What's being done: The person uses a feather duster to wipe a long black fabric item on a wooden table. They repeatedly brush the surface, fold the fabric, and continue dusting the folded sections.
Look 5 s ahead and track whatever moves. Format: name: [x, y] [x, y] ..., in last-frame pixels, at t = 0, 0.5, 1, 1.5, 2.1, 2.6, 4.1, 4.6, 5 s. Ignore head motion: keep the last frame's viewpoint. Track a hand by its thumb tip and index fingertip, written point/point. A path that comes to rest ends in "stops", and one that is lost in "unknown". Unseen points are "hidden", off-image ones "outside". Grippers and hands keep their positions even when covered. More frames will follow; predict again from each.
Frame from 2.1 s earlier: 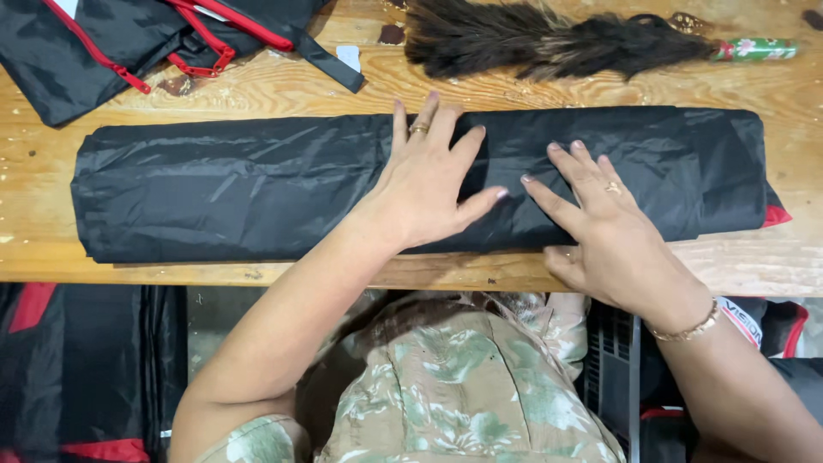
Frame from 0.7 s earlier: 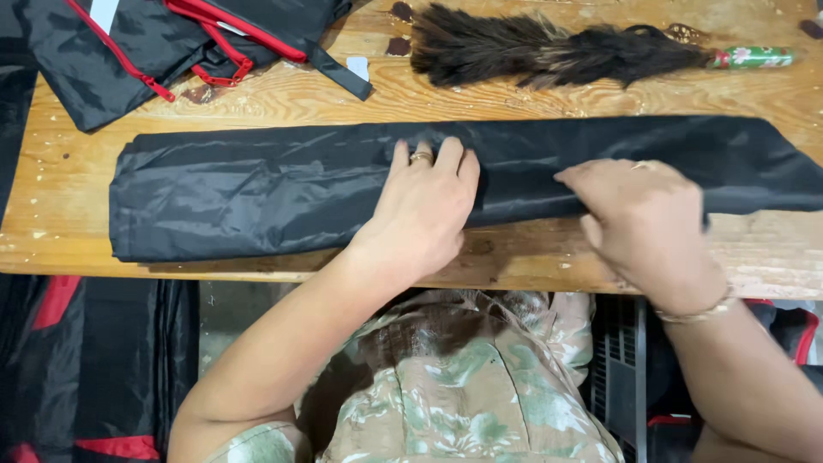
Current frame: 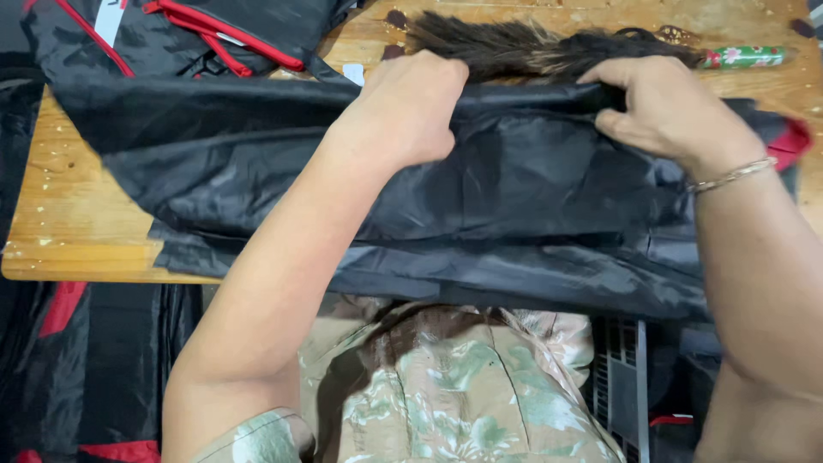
feather duster with green handle: [586, 54] [586, 54] [587, 52] [615, 25] [615, 133] [601, 150] [613, 131] [599, 132] [601, 130]
left hand: [426, 126]/[440, 104] [447, 113]/[454, 95] [478, 142]/[448, 98] [457, 145]/[462, 86] [498, 264]/[503, 200] [468, 276]/[496, 224] [464, 246]/[495, 145] [447, 282]/[466, 237] [456, 293]/[467, 245]
right hand: [608, 116]/[584, 84] [512, 249]/[515, 205] [581, 74]/[563, 32] [616, 30]/[636, 29] [554, 102]/[607, 123] [528, 181]/[556, 131] [570, 148]/[577, 133] [551, 150]/[566, 128] [552, 148]/[565, 133]

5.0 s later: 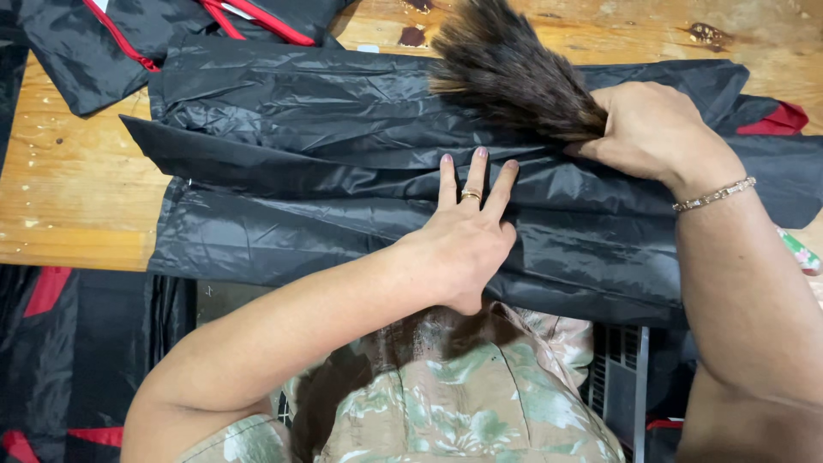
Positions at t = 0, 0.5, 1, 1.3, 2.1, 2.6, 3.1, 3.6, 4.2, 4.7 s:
long black fabric with red corner: [473, 183] [468, 144] [471, 137] [476, 180] [488, 196] [483, 195] [493, 191] [500, 188] stops
feather duster with green handle: [630, 134] [728, 83] [649, 121] [661, 158] [694, 151] [686, 155] [683, 153] [696, 162] [697, 160] [701, 169]
left hand: [469, 297]/[483, 247] [503, 142]/[492, 140] [498, 108]/[480, 96] [510, 154]/[495, 111] [523, 149]/[486, 148] [534, 187]/[499, 162] [491, 159]/[453, 145] [496, 172]/[441, 137] [498, 161]/[483, 106] [533, 164]/[523, 136]
right hand: [576, 149]/[589, 134] [683, 99]/[707, 92] [561, 92]/[635, 68] [575, 176]/[600, 133] [619, 159]/[630, 124] [611, 191]/[612, 119] [603, 178]/[700, 144] [618, 174]/[709, 166] [630, 168]/[719, 160] [636, 125]/[708, 99]

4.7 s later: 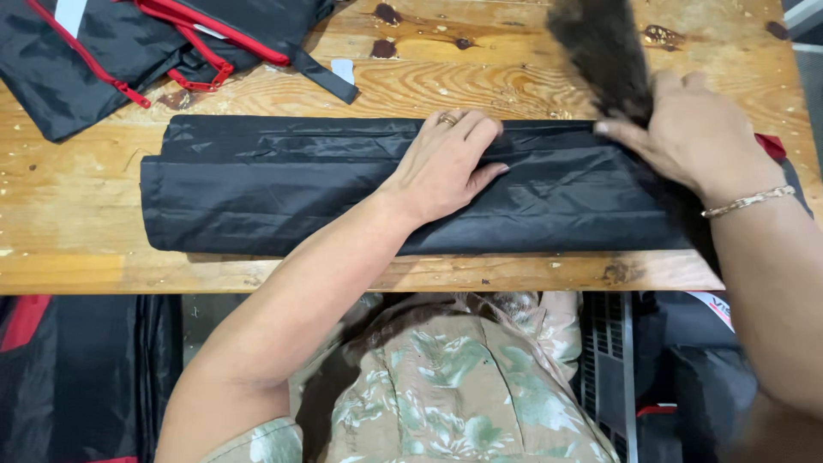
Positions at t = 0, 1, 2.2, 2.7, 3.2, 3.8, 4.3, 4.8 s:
feather duster with green handle: [662, 161] [609, 227] [524, 232] [686, 224] [583, 225] [476, 223] [636, 215] [473, 220]
left hand: [504, 165]/[492, 139] [497, 166]/[497, 143] [491, 169]/[486, 152] [485, 150]/[490, 114] [455, 145]/[474, 73] [416, 95]/[400, 59] [413, 86]/[408, 56] [417, 89]/[404, 58]
right hand: [599, 123]/[663, 95] [581, 148]/[612, 167] [505, 169]/[517, 175] [677, 131]/[703, 162] [560, 150]/[586, 164] [447, 166]/[450, 159] [632, 132]/[646, 153] [447, 159]/[447, 159]

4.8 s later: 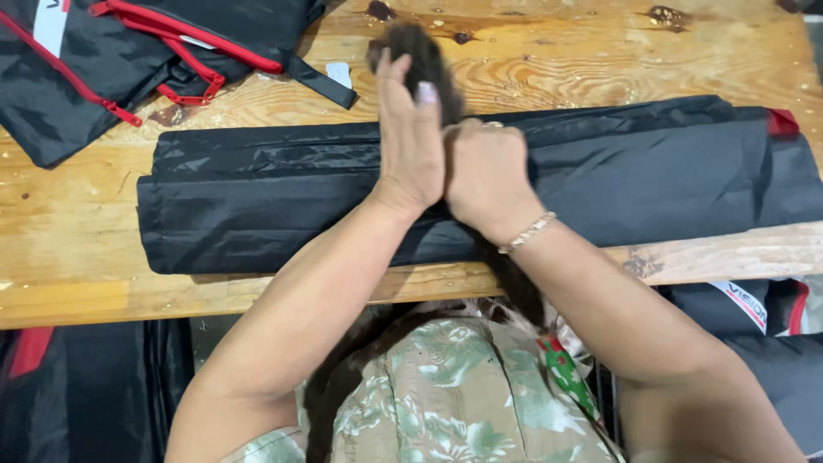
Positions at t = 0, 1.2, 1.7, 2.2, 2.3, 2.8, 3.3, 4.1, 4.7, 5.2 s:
long black fabric with red corner: [478, 185] [481, 184] [484, 189] [488, 188] [487, 188] [566, 180] [570, 180] [586, 179] [587, 184] [593, 184]
feather duster with green handle: [484, 221] [692, 213] [581, 212] [513, 237] [495, 232] [605, 215] [590, 216] [551, 225] stops
left hand: [422, 91]/[405, 57] [511, 166]/[489, 123] [498, 154]/[485, 124] [438, 96]/[416, 59] [426, 94]/[413, 66] [434, 158]/[411, 137] [386, 152]/[391, 134] [372, 166]/[331, 122] [364, 173]/[338, 134] [371, 178]/[342, 128]
right hand: [454, 159]/[454, 159] [693, 117]/[704, 154] [566, 137]/[588, 143] [492, 182]/[500, 178] [454, 166]/[460, 165] [569, 140]/[601, 151] [553, 137]/[580, 149] [514, 151]/[541, 165] stops

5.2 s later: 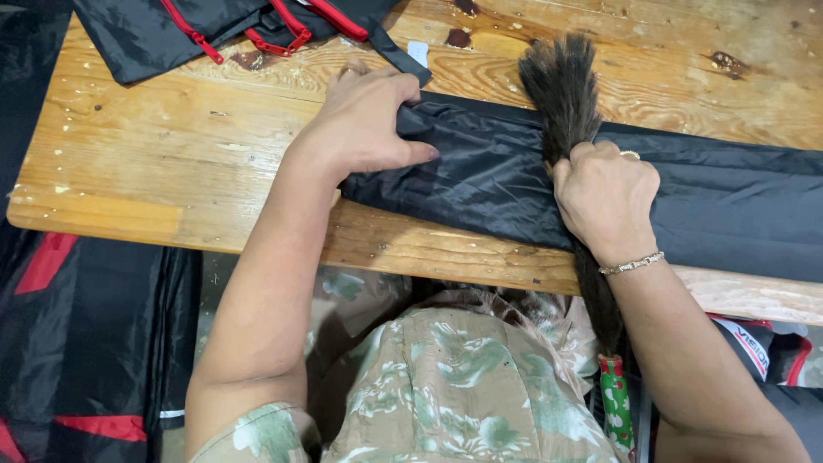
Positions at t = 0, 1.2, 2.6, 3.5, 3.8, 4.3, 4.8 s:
long black fabric with red corner: [649, 195] [659, 194] [675, 198] [680, 198] [664, 192] [629, 194] [512, 186]
feather duster with green handle: [588, 234] [474, 228] [634, 241] [638, 246] [595, 243] [675, 238] [666, 262]
left hand: [434, 156]/[414, 104] [397, 134]/[400, 99] [405, 140]/[402, 116] [512, 132]/[505, 75] [546, 181]/[536, 117] [524, 185]/[508, 123] [404, 189]/[401, 120]
right hand: [568, 158]/[586, 175] [441, 161]/[455, 177] [641, 165]/[645, 183] [643, 175]/[656, 185] [604, 186]/[605, 189] [670, 184]/[693, 207] [655, 183]/[677, 209]

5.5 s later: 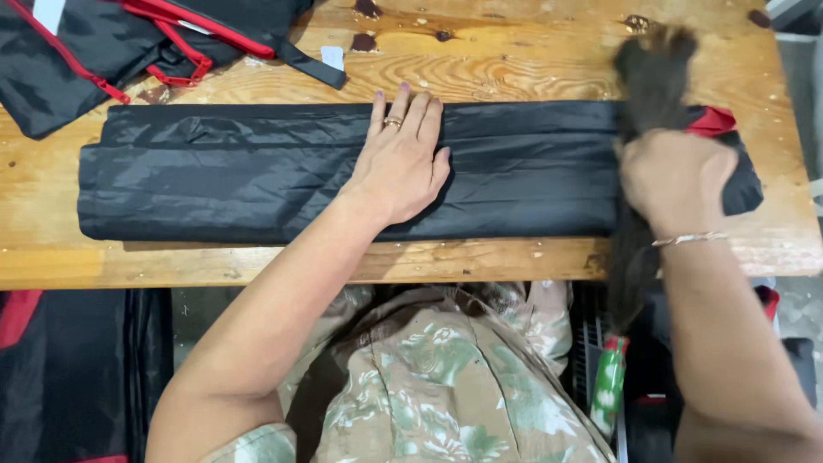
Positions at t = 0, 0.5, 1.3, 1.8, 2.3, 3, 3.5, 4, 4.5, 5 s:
long black fabric with red corner: [422, 171] [421, 172] [422, 169] [429, 170] [431, 171] [427, 171] [433, 172] [431, 171] [434, 171] [442, 175]
feather duster with green handle: [639, 219] [494, 236] [481, 230] [665, 203] [523, 190] [502, 161] [603, 133] [454, 152] [695, 121] [575, 125]
left hand: [449, 151]/[438, 99] [442, 157]/[434, 109] [411, 155]/[418, 87] [424, 138]/[440, 107] [418, 146]/[420, 79] [423, 143]/[415, 76] [413, 149]/[425, 94] [430, 147]/[416, 86] [408, 145]/[430, 96] [397, 155]/[432, 103]
right hand: [617, 138]/[638, 172] [467, 167]/[476, 177] [447, 165]/[464, 177] [662, 110]/[681, 140] [487, 102]/[525, 109] [505, 185]/[516, 130] [616, 181]/[610, 160] [468, 204]/[461, 155] [685, 145]/[693, 147] [590, 162]/[583, 165]

